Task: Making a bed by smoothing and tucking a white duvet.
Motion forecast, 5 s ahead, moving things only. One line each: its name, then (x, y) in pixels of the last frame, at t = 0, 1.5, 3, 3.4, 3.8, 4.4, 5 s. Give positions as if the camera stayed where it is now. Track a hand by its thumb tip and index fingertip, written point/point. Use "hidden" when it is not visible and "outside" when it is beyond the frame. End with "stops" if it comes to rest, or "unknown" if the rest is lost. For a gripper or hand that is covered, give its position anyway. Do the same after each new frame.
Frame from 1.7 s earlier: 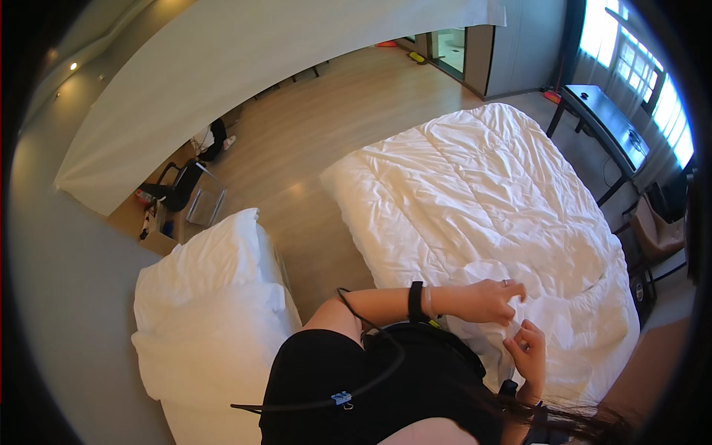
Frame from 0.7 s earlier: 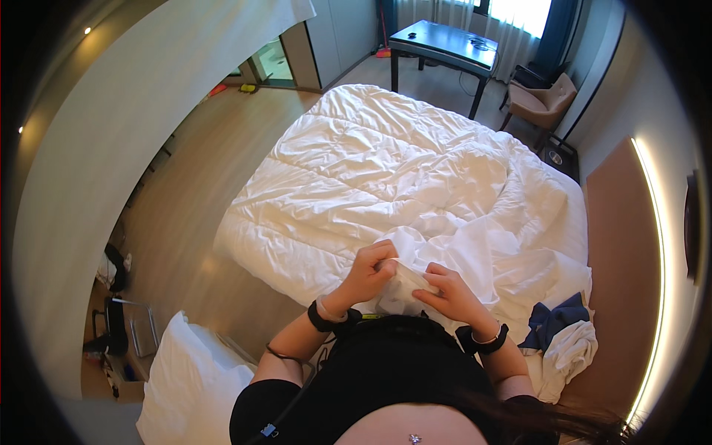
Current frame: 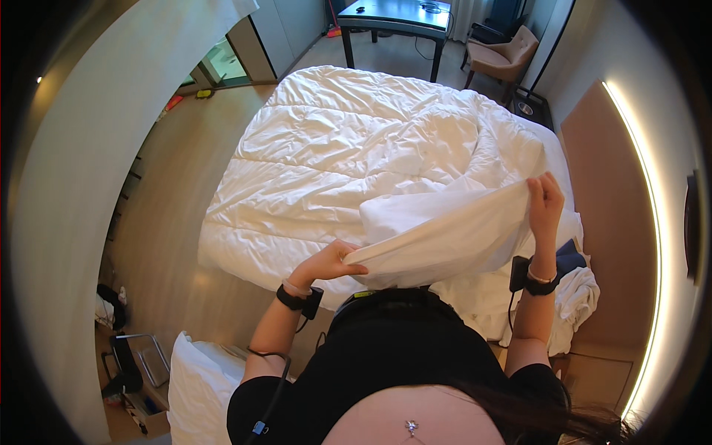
white duvet cover: (451, 239) (422, 233) (324, 251) (370, 249) (385, 241) (402, 234) (404, 224)
left hand: (368, 271)/(368, 267) (366, 245)/(362, 240) (88, 255)/(88, 264) (269, 235)/(269, 236) (291, 171)/(289, 166) (372, 227)/(374, 209) (367, 222)/(363, 220)
right hand: (531, 179)/(536, 191) (388, 249)/(392, 240) (355, 233)/(349, 224) (397, 231)/(399, 228) (449, 220)/(456, 217) (427, 243)/(435, 238) (403, 281)/(411, 275)

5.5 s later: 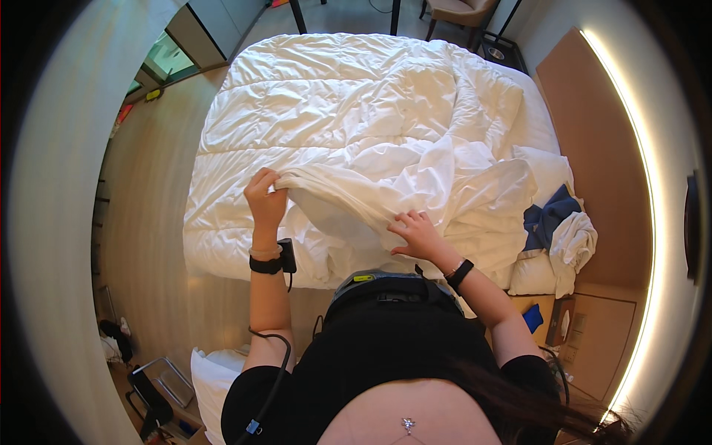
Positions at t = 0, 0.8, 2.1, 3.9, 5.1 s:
white duvet cover: (400, 200) (377, 211) (395, 208) (418, 191) (363, 167)
left hand: (285, 180)/(281, 179) (215, 218)/(201, 221) (260, 211)/(257, 215) (348, 213)/(382, 201) (231, 126)/(226, 134)
right hand: (396, 252)/(394, 232) (417, 176)/(418, 170) (465, 188)/(474, 194) (473, 151)/(471, 140) (454, 176)/(454, 171)

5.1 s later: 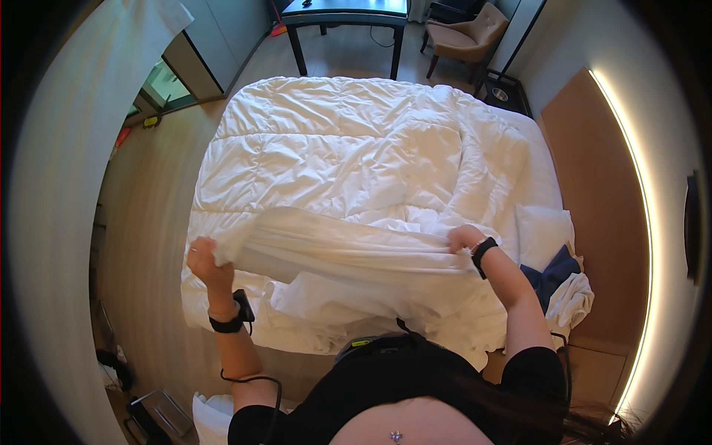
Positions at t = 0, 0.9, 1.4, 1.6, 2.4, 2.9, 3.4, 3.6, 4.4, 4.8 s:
white duvet cover: (362, 267) (423, 168) (410, 211) (415, 211) (417, 250) (395, 254) (390, 253) (386, 254) (401, 252) (403, 266)
left hand: (220, 240)/(216, 249) (228, 110)/(221, 115) (327, 229)/(300, 220) (341, 279)/(312, 261) (305, 303)/(308, 297) (387, 370)/(393, 339) (358, 335)/(343, 312) (361, 348)/(353, 322) (367, 283)/(357, 268) (346, 289)/(358, 282)
right hand: (453, 253)/(453, 245) (536, 51)/(542, 49) (465, 220)/(486, 211) (471, 280)/(484, 284) (588, 285)/(586, 280) (407, 317)/(393, 323) (403, 305)/(392, 300) (417, 284)/(405, 277) (443, 240)/(441, 238) (361, 325)/(365, 307)

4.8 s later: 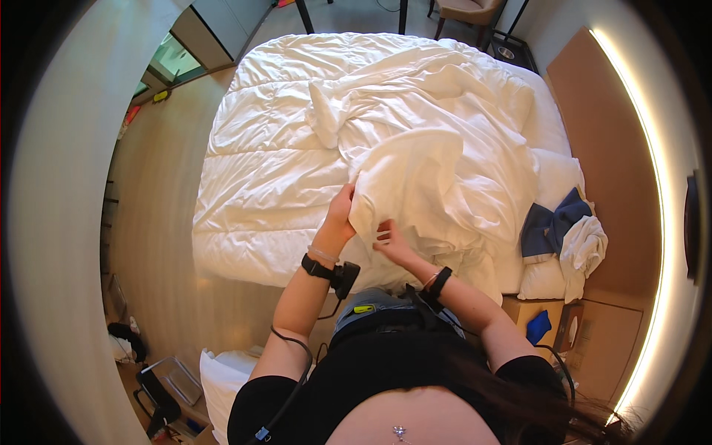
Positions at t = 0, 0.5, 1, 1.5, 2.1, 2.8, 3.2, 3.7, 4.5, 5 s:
white duvet cover: (417, 167) (413, 174) (414, 177) (406, 183) (397, 184) (392, 189) (434, 197) (442, 203) (508, 190) (490, 189)
left hand: (360, 189)/(372, 185) (265, 188)/(285, 179) (353, 248)/(353, 245) (295, 225)/(302, 212) (240, 251)/(251, 236) (251, 257)/(244, 263) (380, 291)/(376, 287) (266, 271)/(269, 264) (496, 263)/(497, 258) (478, 276)/(477, 276)
right hand: (375, 242)/(379, 225) (358, 247)/(359, 236) (355, 243)/(357, 239) (349, 242)/(355, 225) (339, 264)/(340, 254) (402, 268)/(399, 263) (400, 281)/(407, 279) (476, 233)/(477, 232) (514, 268)/(519, 265) (508, 219)/(509, 210)

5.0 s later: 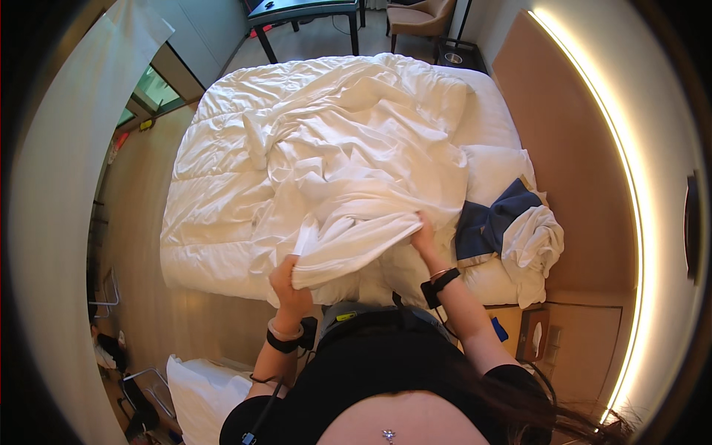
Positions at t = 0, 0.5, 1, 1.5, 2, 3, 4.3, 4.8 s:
white duvet cover: (356, 184) (380, 194) (384, 195) (379, 213) (386, 211) (368, 186) (352, 182) (369, 169)
left hand: (307, 262)/(308, 263) (332, 246)/(321, 243) (419, 289)/(425, 269) (387, 326)/(398, 298) (374, 291)/(386, 265) (364, 296)/(362, 283) (397, 273)/(398, 261) (442, 235)/(447, 223)
right hand: (410, 216)/(413, 207) (492, 224)/(499, 218) (410, 293)/(412, 273) (423, 243)/(425, 230) (449, 284)/(448, 275) (429, 165)/(434, 173) (398, 250)/(387, 240) (451, 244)/(436, 225)

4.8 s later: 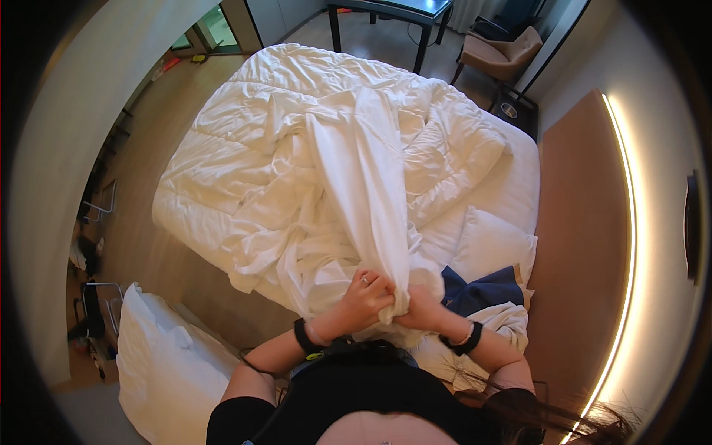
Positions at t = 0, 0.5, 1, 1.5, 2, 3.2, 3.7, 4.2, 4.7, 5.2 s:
white duvet cover: (345, 211) (424, 216) (471, 230) (424, 218) (431, 241) (458, 254) (475, 263) (459, 244) (469, 240) (442, 247)
white quilted duvet: (250, 156) (250, 156) (250, 156) (250, 156) (250, 156) (250, 156) (303, 196) (292, 180) (285, 180) (281, 180)
left hand: (385, 308)/(395, 299) (354, 276)/(348, 240) (346, 287)/(346, 262) (352, 306)/(357, 302) (373, 325)/(378, 318) (453, 240)/(472, 243) (364, 305)/(356, 284) (283, 267)/(286, 269) (142, 181)/(151, 178) (231, 253)/(227, 247)
right hand: (393, 318)/(389, 293) (586, 249)/(591, 231) (654, 244)/(662, 238) (533, 249)/(534, 234) (402, 326)/(390, 315) (468, 300)/(482, 287) (607, 316)/(610, 306) (498, 321)/(507, 319) (563, 343)/(568, 340) (473, 314)/(476, 307)

